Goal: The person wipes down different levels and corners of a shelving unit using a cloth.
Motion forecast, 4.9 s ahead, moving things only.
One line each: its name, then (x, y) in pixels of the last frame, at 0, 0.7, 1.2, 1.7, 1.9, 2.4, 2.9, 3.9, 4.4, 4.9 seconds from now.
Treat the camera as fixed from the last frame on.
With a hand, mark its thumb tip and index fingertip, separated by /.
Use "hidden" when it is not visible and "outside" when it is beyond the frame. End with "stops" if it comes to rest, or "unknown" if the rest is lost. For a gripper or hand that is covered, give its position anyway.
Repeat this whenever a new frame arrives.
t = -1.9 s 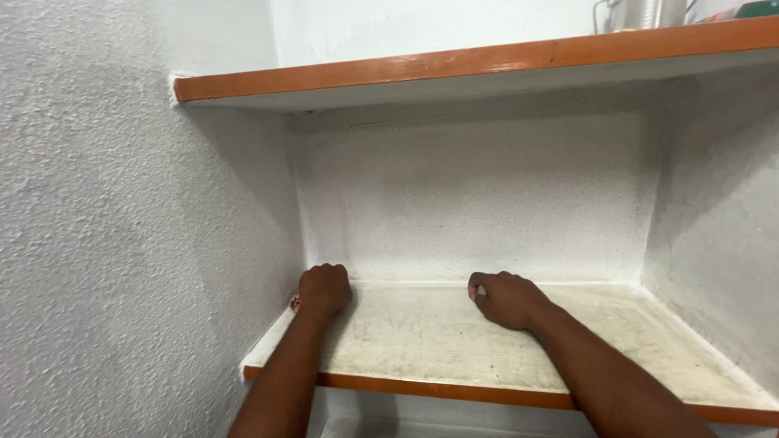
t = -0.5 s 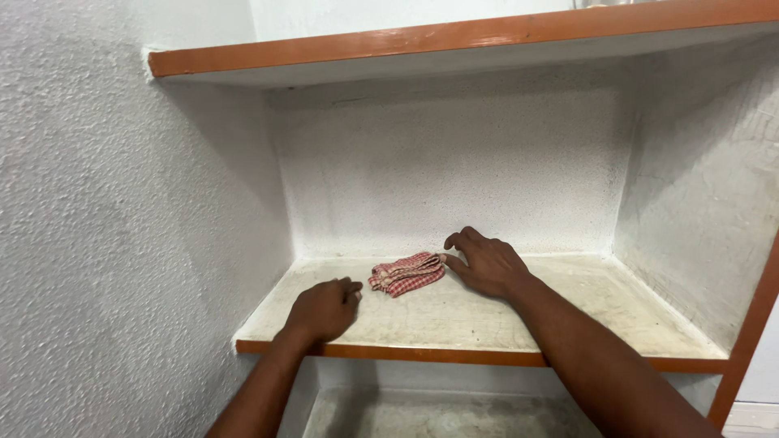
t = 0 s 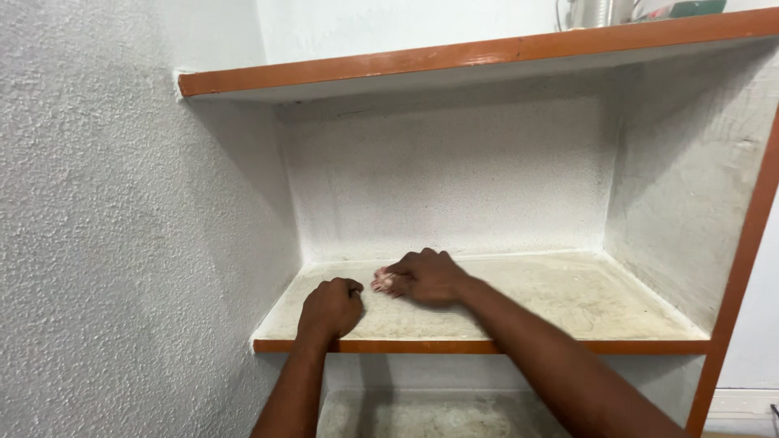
red and white checkered cloth: (387, 281) (456, 295) (408, 269) (472, 262) (484, 277) (475, 311) (434, 284) (462, 309) (440, 280) (523, 263)
left hand: (354, 298)/(359, 291) (377, 299)/(365, 289) (380, 301)/(365, 293) (382, 297)/(367, 287) (382, 294)/(371, 289) (391, 293)/(389, 299) (414, 297)/(405, 288) (415, 296)/(406, 286) (400, 293)/(403, 283) (398, 293)/(402, 285)
right hand: (382, 283)/(385, 280) (454, 302)/(462, 283) (412, 266)/(406, 257) (472, 261)/(480, 251) (486, 286)/(497, 276) (477, 320)/(471, 291) (437, 280)/(429, 269) (467, 321)/(460, 294) (450, 283)/(426, 268) (551, 271)/(513, 248)

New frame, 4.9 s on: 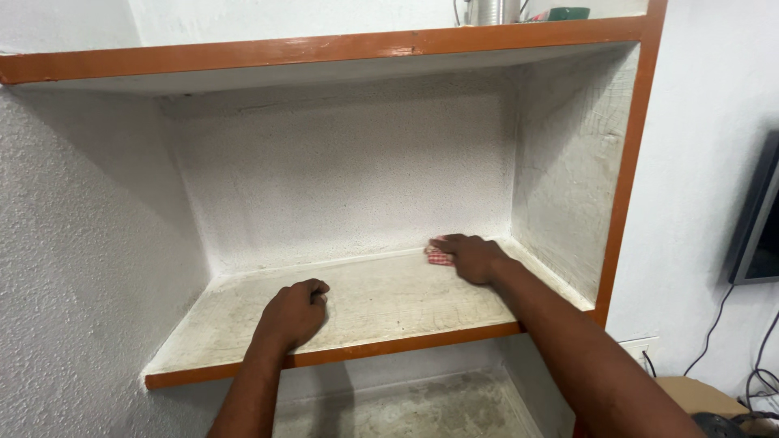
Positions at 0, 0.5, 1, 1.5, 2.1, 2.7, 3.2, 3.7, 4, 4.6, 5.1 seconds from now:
red and white checkered cloth: (441, 253) (452, 268) (406, 304) (432, 261) (479, 248) (520, 283) (477, 280) (431, 278) (438, 257) (492, 244) (500, 255)
left hand: (319, 300)/(323, 291) (326, 298)/(326, 291) (376, 283)/(373, 272) (405, 271)/(392, 271) (399, 272)/(392, 286) (405, 274)/(399, 287) (405, 277)/(396, 288) (402, 277)/(396, 288) (400, 280)/(398, 287) (399, 286)/(394, 286) (400, 285)/(391, 285)
right hand: (465, 258)/(430, 240) (453, 273)/(448, 261) (417, 314)/(396, 299) (450, 268)/(425, 252) (493, 257)/(485, 239) (499, 315)/(535, 293) (484, 274)/(491, 255) (426, 304)/(417, 277) (432, 270)/(424, 256) (500, 258)/(506, 257) (505, 259)/(512, 261)

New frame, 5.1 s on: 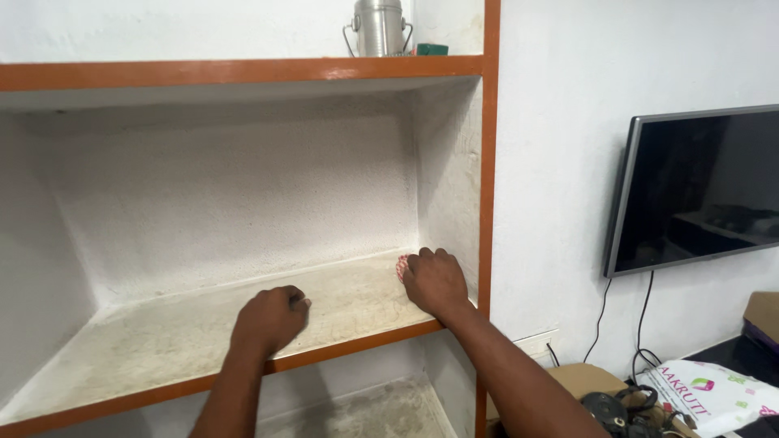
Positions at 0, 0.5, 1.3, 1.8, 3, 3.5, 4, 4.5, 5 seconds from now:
red and white checkered cloth: (404, 266) (382, 293) (387, 272) (413, 283) (462, 307) (390, 330) (389, 333) (331, 344) (340, 345)
left hand: (305, 304)/(299, 303) (307, 300)/(302, 302) (304, 299)/(301, 302) (301, 301)/(298, 304) (304, 301)/(299, 307) (303, 295)/(298, 304) (274, 378)/(247, 346) (348, 389)/(339, 368) (361, 353)/(330, 345)
right hand: (408, 270)/(416, 271) (387, 305)/(393, 298) (385, 274)/(388, 269) (419, 292)/(417, 281) (456, 339)/(455, 311) (407, 367)/(386, 344) (396, 362)/(398, 334) (340, 379)/(338, 351) (387, 319)/(369, 303)

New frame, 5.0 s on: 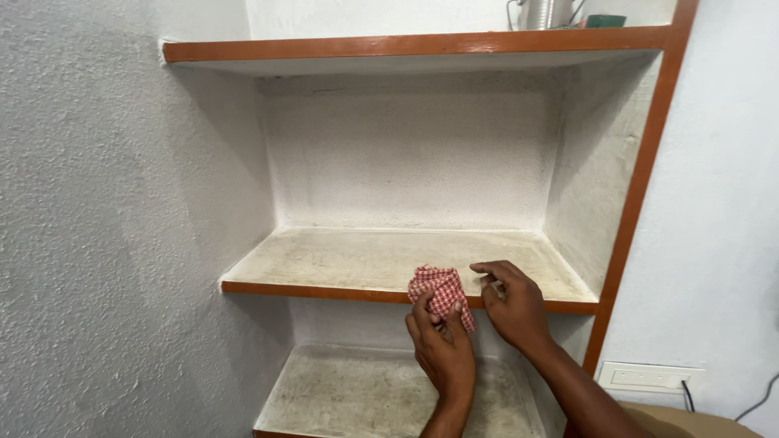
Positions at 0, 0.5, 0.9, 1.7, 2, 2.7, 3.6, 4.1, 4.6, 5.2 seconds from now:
red and white checkered cloth: (439, 293) (359, 292) (374, 290) (306, 289) (283, 283) (266, 288) (334, 306) (347, 356) (336, 380) (312, 353)
left hand: (457, 305)/(431, 291) (372, 303)/(349, 289) (401, 302)/(375, 291) (331, 301)/(309, 293) (301, 295)/(281, 287) (287, 294)/(271, 293) (351, 307)/(334, 306) (358, 368)/(329, 358) (347, 409)/(332, 390) (326, 372)/(322, 357)
right hand: (486, 282)/(473, 265) (467, 266)/(461, 264) (449, 265)/(455, 266) (452, 264)/(464, 267) (454, 262)/(466, 268) (455, 265)/(468, 261) (460, 262)/(471, 265) (470, 259)/(478, 264) (446, 358)/(452, 340) (432, 390)/(452, 378)

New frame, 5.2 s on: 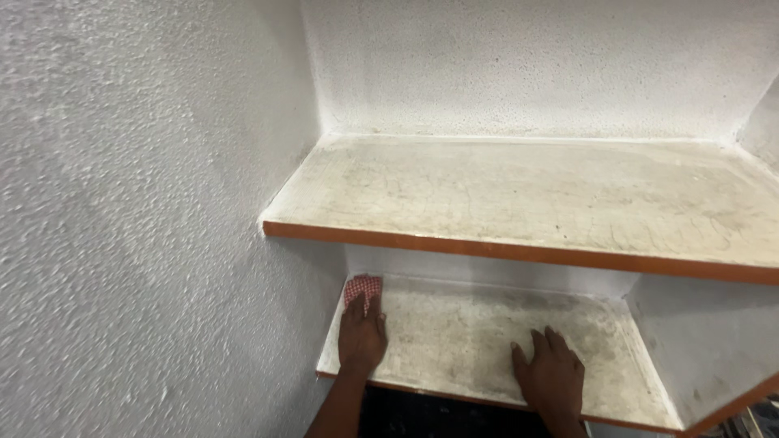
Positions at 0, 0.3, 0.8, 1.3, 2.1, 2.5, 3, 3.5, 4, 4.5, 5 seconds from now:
red and white checkered cloth: (363, 292) (362, 282) (417, 295) (418, 297) (441, 292) (493, 294) (374, 283) (378, 284) (461, 296) (412, 326) (526, 313)
left hand: (382, 315)/(374, 296) (383, 299)/(369, 282) (424, 316)/(405, 288) (392, 330)/(380, 312) (393, 333)/(382, 314) (390, 329)/(379, 312) (387, 328)/(376, 307) (382, 334)/(372, 306) (388, 331)/(379, 313) (396, 337)/(395, 312) (397, 331)/(394, 311)
right hand: (515, 347)/(538, 333) (515, 345)/(536, 333) (514, 349)/(534, 335) (511, 348)/(534, 329) (441, 312)/(428, 288) (483, 315)/(485, 292) (374, 303)/(364, 283) (378, 309)/(367, 287) (462, 316)/(451, 292) (405, 343)/(408, 320) (523, 324)/(524, 307)

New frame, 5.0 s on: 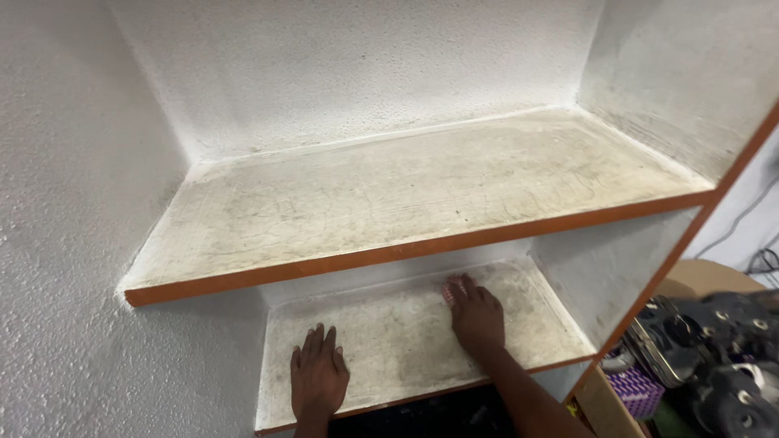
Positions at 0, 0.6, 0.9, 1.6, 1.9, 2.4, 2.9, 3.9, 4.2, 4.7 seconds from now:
red and white checkered cloth: (454, 291) (392, 323) (389, 322) (459, 273) (399, 288) (384, 294) (465, 279) (548, 311) (540, 295) (516, 263)
left hand: (338, 349)/(331, 329) (347, 350)/(327, 327) (354, 350)/(329, 327) (354, 349)/(330, 327) (354, 350)/(330, 327) (351, 350)/(328, 328) (352, 350)/(328, 328) (436, 335)/(415, 312) stops
right hand: (454, 302)/(451, 286) (386, 338)/(381, 319) (387, 345)/(380, 319) (451, 287)/(452, 269) (393, 306)/(389, 284) (388, 307)/(378, 285) (469, 295)/(462, 271) (550, 337)/(545, 309) (538, 318)/(537, 290) (510, 276)/(509, 252)

